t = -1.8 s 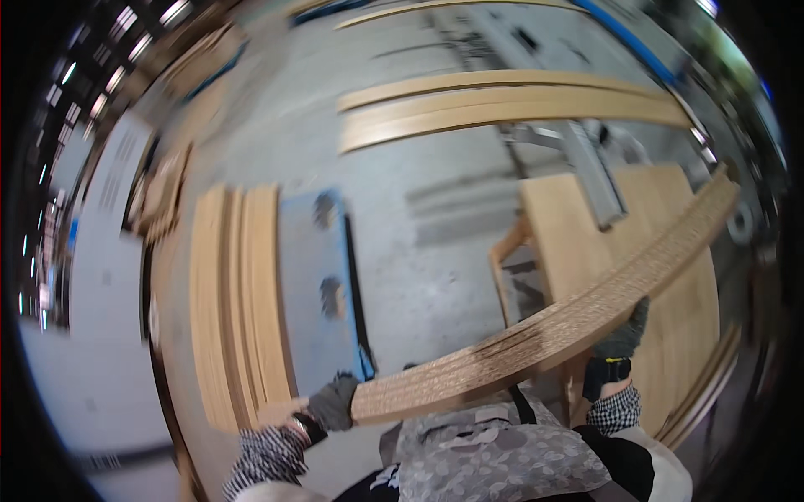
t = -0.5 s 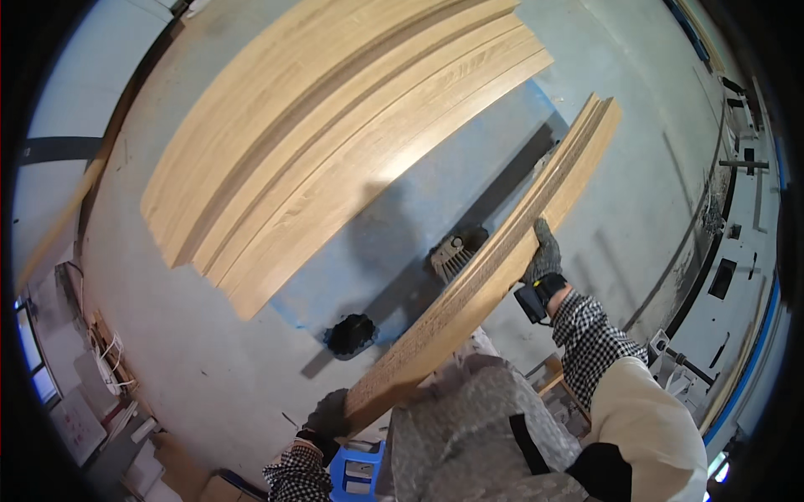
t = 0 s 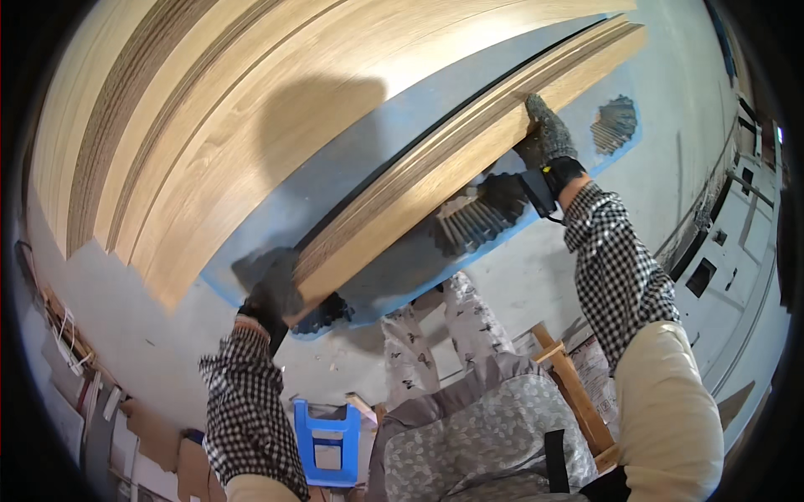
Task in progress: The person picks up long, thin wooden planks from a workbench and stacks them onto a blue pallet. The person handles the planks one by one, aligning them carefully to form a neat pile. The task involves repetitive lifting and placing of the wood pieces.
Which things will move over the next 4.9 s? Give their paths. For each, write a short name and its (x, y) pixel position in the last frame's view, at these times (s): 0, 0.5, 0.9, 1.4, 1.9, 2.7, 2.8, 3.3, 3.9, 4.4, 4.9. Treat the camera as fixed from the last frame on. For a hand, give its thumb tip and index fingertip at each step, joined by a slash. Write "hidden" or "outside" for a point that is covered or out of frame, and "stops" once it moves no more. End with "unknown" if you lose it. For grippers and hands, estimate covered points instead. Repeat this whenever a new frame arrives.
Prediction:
bundle of long wooden planks: (430, 178) (361, 195) (365, 196) (359, 151) (337, 162) stops
bundle of long wooden planks: hidden hidden hidden hidden (278, 69) (278, 69) (278, 69) (279, 81) (355, 143) (354, 159) (422, 271)
left hand: (310, 290)/(303, 260) (288, 286)/(259, 263) (305, 289)/(295, 274) (250, 249)/(248, 237) (313, 312)/(313, 302) (66, 256)/(78, 242) (60, 234)/(78, 220) (81, 252)/(94, 237) (150, 348)/(157, 324) (204, 385)/(200, 355) (241, 398)/(231, 378)
right hand: (532, 97)/(520, 96) (515, 100)/(513, 99) (513, 93)/(510, 97) (474, 90)/(481, 70) (486, 144)/(483, 123) (210, 320)/(211, 297) (151, 283)/(145, 260) (114, 200)/(114, 171) (297, 45)/(304, 45) (307, 166)/(308, 147) (399, 315)/(390, 285)

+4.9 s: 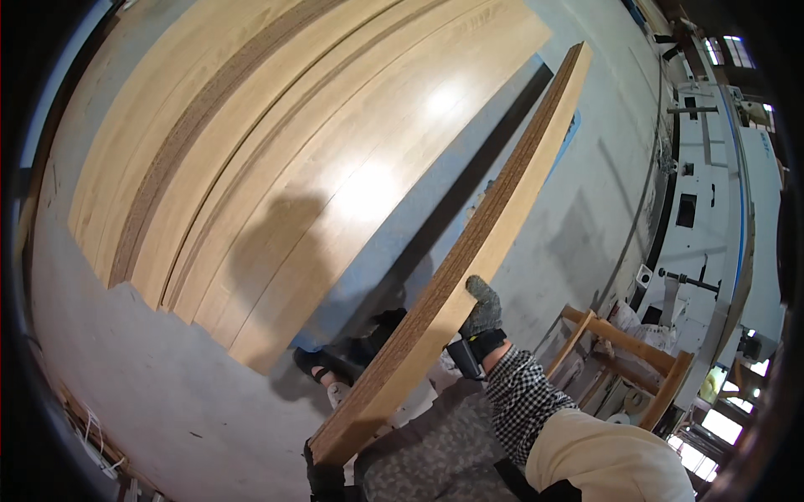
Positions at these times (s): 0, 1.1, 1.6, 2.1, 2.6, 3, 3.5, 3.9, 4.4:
bundle of long wooden planks: (462, 276) (378, 253) (463, 207) stops
bundle of long wooden planks: hidden hidden (184, 104) (184, 104) (258, 130) (264, 142) (263, 150) (270, 147) (299, 207)
left hand: (334, 434)/(316, 422) (295, 380)/(291, 372) (145, 335)/(140, 322) (165, 226)/(174, 220) (207, 253)/(184, 221) (223, 241)/(182, 227) (224, 254)/(197, 221) (223, 246)/(199, 222) (239, 376)/(198, 349)
right hand: (471, 277)/(454, 267) (401, 219)/(405, 229) (292, 292)/(296, 248) (272, 225)/(289, 207) (283, 224)/(292, 183) (296, 234)/(283, 192) (281, 230)/(292, 193) (289, 218)/(297, 193) (406, 102)/(382, 106)

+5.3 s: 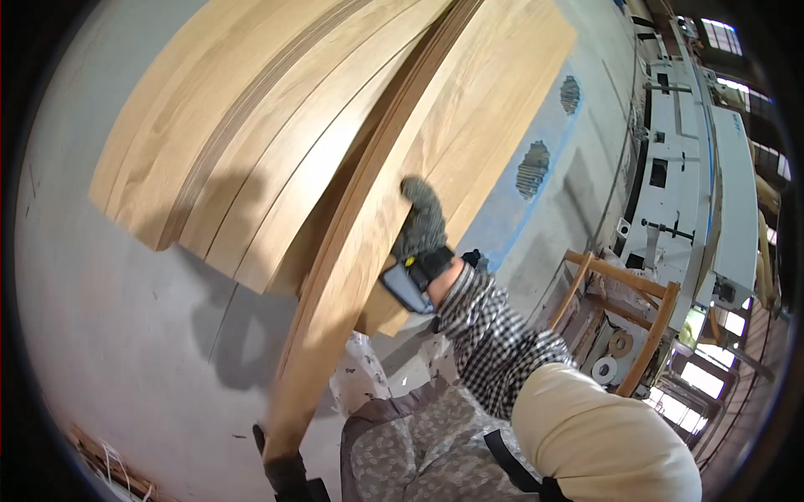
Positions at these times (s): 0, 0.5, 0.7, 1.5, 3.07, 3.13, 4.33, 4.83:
bundle of long wooden planks: (374, 201) (551, 237) (552, 239) (466, 247) (507, 189) stops
bundle of long wooden planks: (236, 88) (236, 88) (236, 88) hidden (294, 89) (283, 93) (328, 117) (389, 153)
left hand: (278, 423)/(259, 412) (350, 377)/(325, 369) (384, 377)/(360, 370) (396, 350)/(378, 338) (220, 204)/(197, 200) (215, 211)/(187, 204) (265, 235)/(230, 216) (329, 339)/(302, 292)
right hand: (413, 187)/(404, 176) (550, 259)/(523, 238) (553, 250)/(532, 236) (503, 187)/(493, 183) (283, 206)/(299, 208) (265, 196)/(284, 200) (316, 163)/(313, 169) (402, 181)/(378, 176)

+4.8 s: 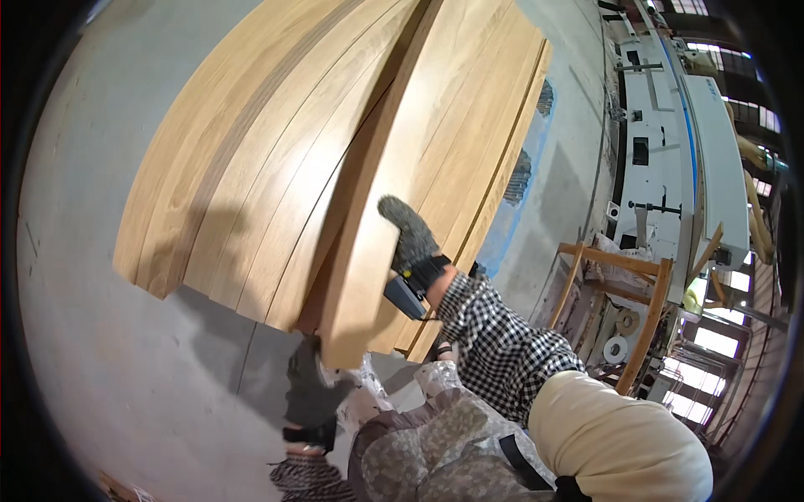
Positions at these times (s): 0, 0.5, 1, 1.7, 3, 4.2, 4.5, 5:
bundle of long wooden planks: (383, 176) (408, 193) (424, 214) (543, 254) (469, 265) (549, 158) stops
left hand: (346, 381)/(310, 337) (377, 463)/(351, 411) (412, 496)/(373, 461) (493, 419)/(467, 395) (395, 388)/(392, 381) (529, 370)/(515, 370) (639, 288)/(636, 286) (705, 236)/(699, 226)
right hand: (398, 204)/(372, 200) (373, 375)/(360, 331) (456, 203)/(427, 200) (565, 231)/(547, 225) (492, 235)/(483, 234) (562, 369)/(553, 366) (616, 347)/(618, 339) (695, 265)/(691, 257)

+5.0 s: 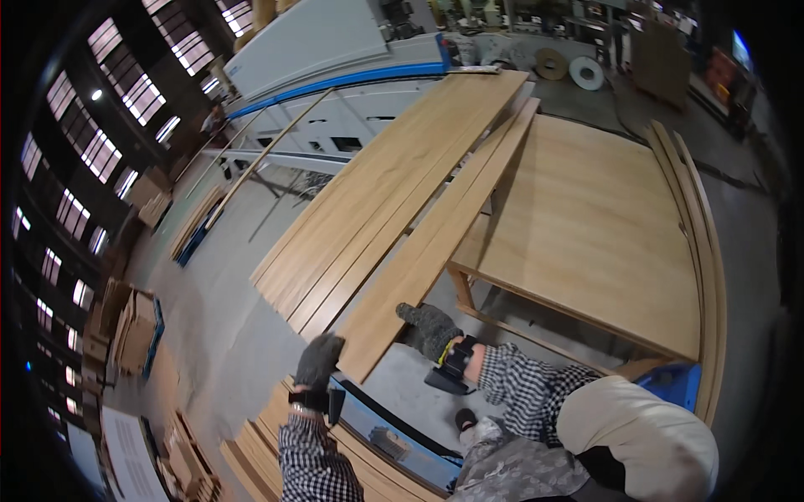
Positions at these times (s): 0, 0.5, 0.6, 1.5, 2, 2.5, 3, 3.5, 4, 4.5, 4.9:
long thin wooden plank: (440, 232) (497, 234) (503, 236) (538, 289) (542, 272) (539, 284) (541, 253) (541, 277) (535, 286) (525, 295) (512, 279)
long thin wooden plank: (396, 226) (396, 226) (396, 226) (396, 226) (417, 194) (506, 260) (548, 278) (553, 282) (543, 290) (523, 292) (511, 276)
long thin wooden plank: hidden hidden hidden hidden hidden (411, 207) (411, 207) (411, 207) (411, 207) (411, 207) (421, 281)
left hand: (350, 341)/(347, 339) (430, 386)/(434, 376) (441, 406)/(444, 392) (465, 454)/(459, 441) (340, 267)/(319, 238) (404, 400)/(411, 397) (442, 459)/(453, 443) (484, 430)/(494, 397) (476, 439)/(458, 400) (335, 357)/(351, 355) (367, 399)/(362, 389)
right hand: (412, 306)/(405, 305) (440, 334)/(443, 323) (448, 351)/(449, 342) (506, 342)/(515, 331) (500, 354)/(519, 335) (495, 355)/(503, 346) (516, 348)/(502, 345) (528, 343)/(530, 336) (513, 318)/(538, 301) (498, 331)/(527, 308) (482, 309)/(496, 287)

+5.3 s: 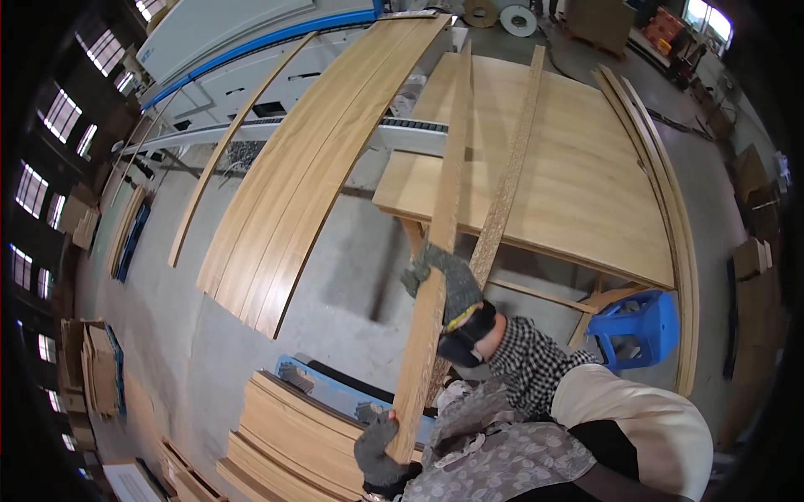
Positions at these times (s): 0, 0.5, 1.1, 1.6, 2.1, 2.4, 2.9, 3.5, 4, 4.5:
long thin wooden plank: (495, 226) (495, 226) (487, 246) (498, 248) (485, 270) (479, 269) (489, 262) (492, 257) (499, 262) (499, 257)
long thin wooden plank: (489, 223) (489, 223) (474, 244) (490, 247) (484, 268) (478, 265) (487, 256) (484, 254) (494, 261) (493, 255)
long thin wooden plank: (442, 232) (467, 232) (443, 233) (473, 247) (497, 256) (493, 249) (501, 231) (481, 248) (492, 257) (486, 253)
long thin wooden plank: (327, 188) (327, 188) (327, 188) (327, 188) (327, 188) (327, 188) (372, 218) (464, 261) (486, 258) (482, 252)
long thin wooden plank: (312, 181) (312, 181) (312, 181) (312, 181) (312, 181) (312, 181) (312, 181) (312, 181) (312, 181) (422, 224)
left hand: (400, 432)/(387, 416) (402, 390)/(398, 371) (408, 375)/(394, 353) (464, 368)/(434, 322) (485, 369)/(476, 331) (475, 358)/(467, 335) (326, 345)/(321, 327) (426, 421)/(425, 397) (385, 366)/(390, 348) (404, 410)/(389, 388)
right hand: (432, 255)/(428, 254) (439, 270)/(459, 249) (483, 299)/(481, 296) (469, 301)/(477, 288) (487, 306)/(495, 290) (484, 299)/(488, 287) (482, 301)/(485, 290) (475, 306)/(485, 289) (479, 307)/(489, 290) (476, 309)/(482, 296)

